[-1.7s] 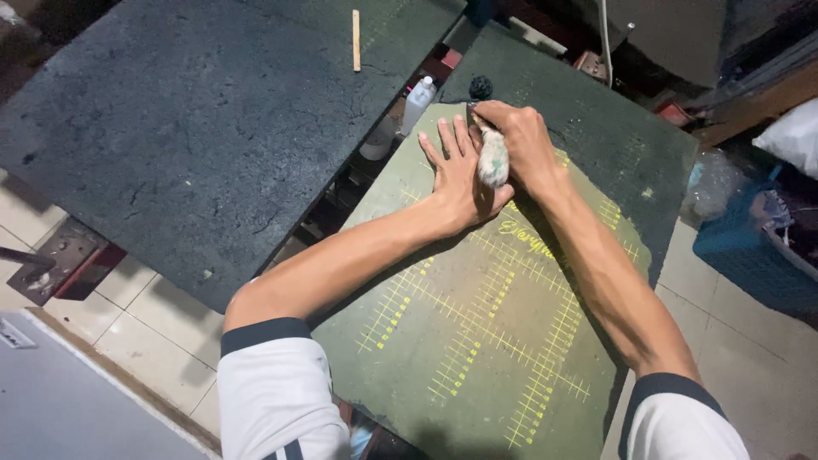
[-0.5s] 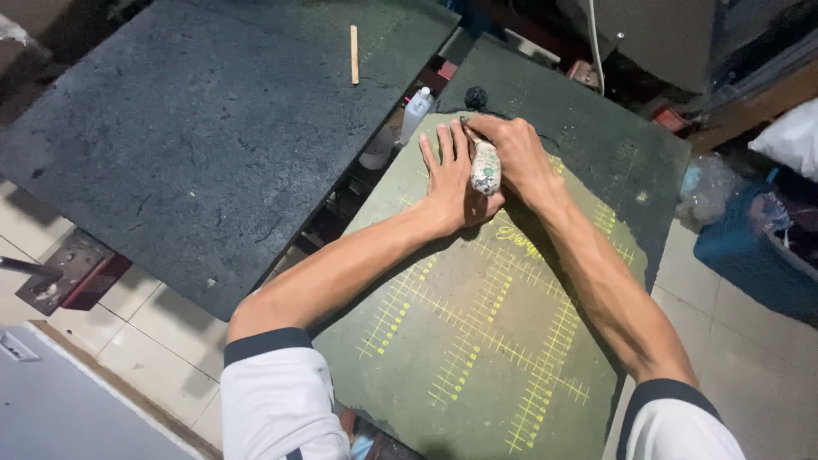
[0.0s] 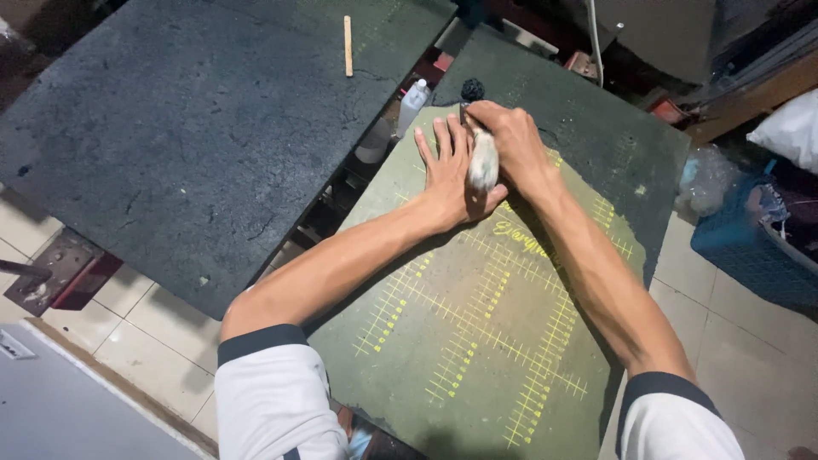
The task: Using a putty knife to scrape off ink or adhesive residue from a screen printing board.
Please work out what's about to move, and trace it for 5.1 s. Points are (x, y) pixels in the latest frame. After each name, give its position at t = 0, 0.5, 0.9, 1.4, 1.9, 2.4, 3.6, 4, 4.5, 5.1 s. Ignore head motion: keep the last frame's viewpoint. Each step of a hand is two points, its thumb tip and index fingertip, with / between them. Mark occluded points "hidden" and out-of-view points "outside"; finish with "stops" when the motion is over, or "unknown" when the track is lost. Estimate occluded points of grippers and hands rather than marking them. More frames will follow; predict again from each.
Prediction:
left hand: (503, 196)/(466, 130) (498, 196)/(464, 126) (475, 161)/(447, 118) (506, 204)/(453, 126) (511, 197)/(456, 127) (503, 203)/(456, 128) (507, 196)/(456, 128) (507, 195)/(456, 128) (505, 198)/(450, 126) (505, 198)/(449, 125)
right hand: (465, 128)/(459, 122) (464, 124)/(461, 123) (453, 128)/(447, 123) (457, 137)/(446, 131) (466, 119)/(456, 113) (457, 126)/(453, 120) (456, 118)/(447, 114) (456, 118)/(449, 113) (452, 127)/(442, 119) (449, 122)/(438, 119)

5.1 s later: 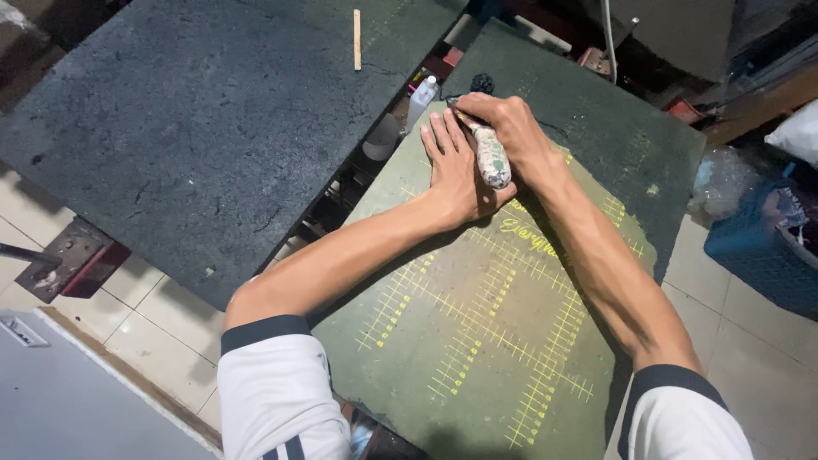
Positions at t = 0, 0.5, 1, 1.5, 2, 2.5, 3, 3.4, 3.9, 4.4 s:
putty knife with paint-stained white handle: (486, 141) (486, 139) (478, 141) (467, 136) (469, 137) (483, 138) (477, 134) (479, 132) (486, 137) (486, 138)

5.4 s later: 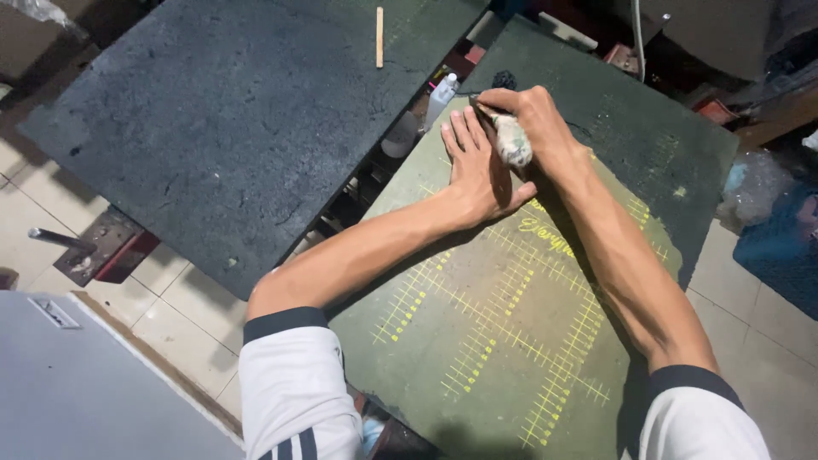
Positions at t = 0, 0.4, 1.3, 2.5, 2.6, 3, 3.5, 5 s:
putty knife with paint-stained white handle: (505, 126) (498, 127) (497, 129) (520, 110) (549, 98) (577, 86) (563, 127) (518, 175)
left hand: (534, 196)/(481, 120) (535, 199)/(480, 122) (541, 197)/(481, 120) (506, 150)/(489, 122) (493, 123)/(481, 110) (469, 92)/(464, 91) (465, 88)/(460, 89) (504, 60)/(503, 63)
right hand: (488, 117)/(475, 103) (478, 112)/(468, 109) (476, 117)/(467, 111) (496, 97)/(482, 76) (503, 78)/(500, 60) (534, 52)/(537, 74) (529, 102)/(526, 85) (522, 142)/(509, 124)

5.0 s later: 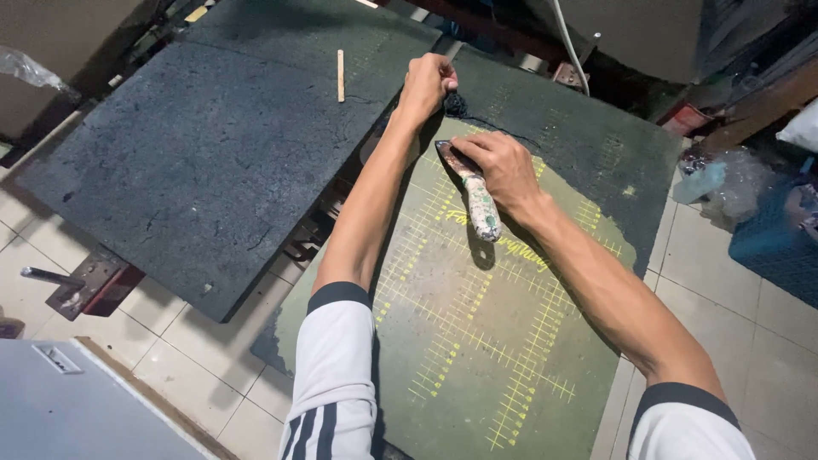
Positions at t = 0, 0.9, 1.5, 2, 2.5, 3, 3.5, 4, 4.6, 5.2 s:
black ball of residue: (454, 105) (457, 111) hidden hidden hidden (464, 109) (476, 113) (490, 115) (503, 119) (517, 125)
left hand: (451, 85)/(449, 88) (465, 113)/(471, 90) (440, 121)/(466, 71) (417, 89)/(427, 68) (415, 107)/(425, 82) (420, 108)/(434, 95) (423, 106)/(437, 99) (441, 108)/(456, 113) (447, 115)/(463, 113) (445, 115)/(460, 117)
right hand: (470, 156)/(455, 140) (450, 172)/(450, 143) (475, 171)/(445, 150) (454, 125)/(439, 107) (450, 103)/(449, 101) (463, 92)/(465, 78) (466, 100)/(498, 110) (485, 93)/(515, 115) (480, 117)/(505, 116) (520, 109)/(526, 97)

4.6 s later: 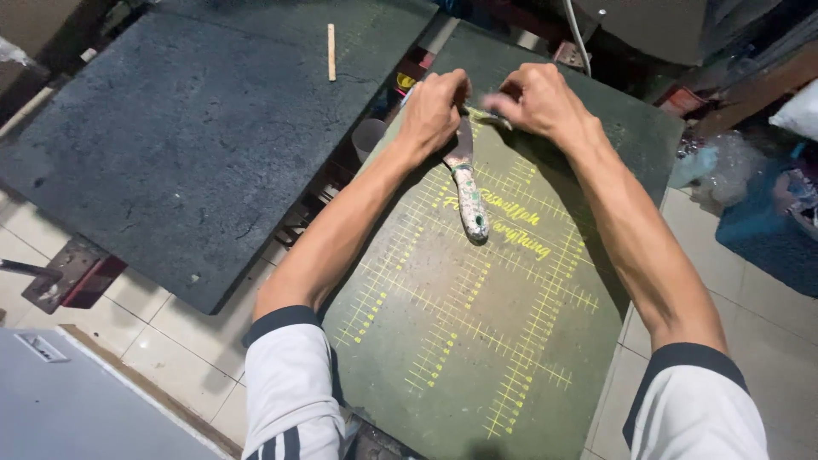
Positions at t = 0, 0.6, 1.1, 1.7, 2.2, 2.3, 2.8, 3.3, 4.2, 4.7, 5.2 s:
putty knife with paint-stained white handle: (463, 174) (463, 174) (463, 174) (463, 174) (463, 174) (463, 174) (464, 184) (477, 160) (478, 191) (480, 185) (484, 157)
black ball of residue: (506, 106) (520, 112) (526, 114) (523, 113) (536, 102) (534, 102) (528, 126) (535, 130) (538, 104) (543, 99) (543, 99)
left hand: (445, 99)/(462, 98) (443, 100)/(459, 102) (445, 96)/(461, 101) (445, 100)/(461, 102) (444, 103)/(461, 103) (459, 104)/(472, 105) (481, 210)/(474, 187) (503, 182)/(496, 161) (516, 198)/(498, 185) (503, 191)/(499, 179) (503, 131)/(503, 162)
right hand: (479, 102)/(506, 102) (522, 94)/(529, 81) (531, 93)/(538, 82) (516, 95)/(535, 98) (536, 74)/(550, 101) (531, 73)/(557, 102) (525, 103)/(535, 89) (534, 105)/(551, 130) (536, 86)/(559, 108) (557, 90)/(562, 57) (492, 123)/(493, 112)

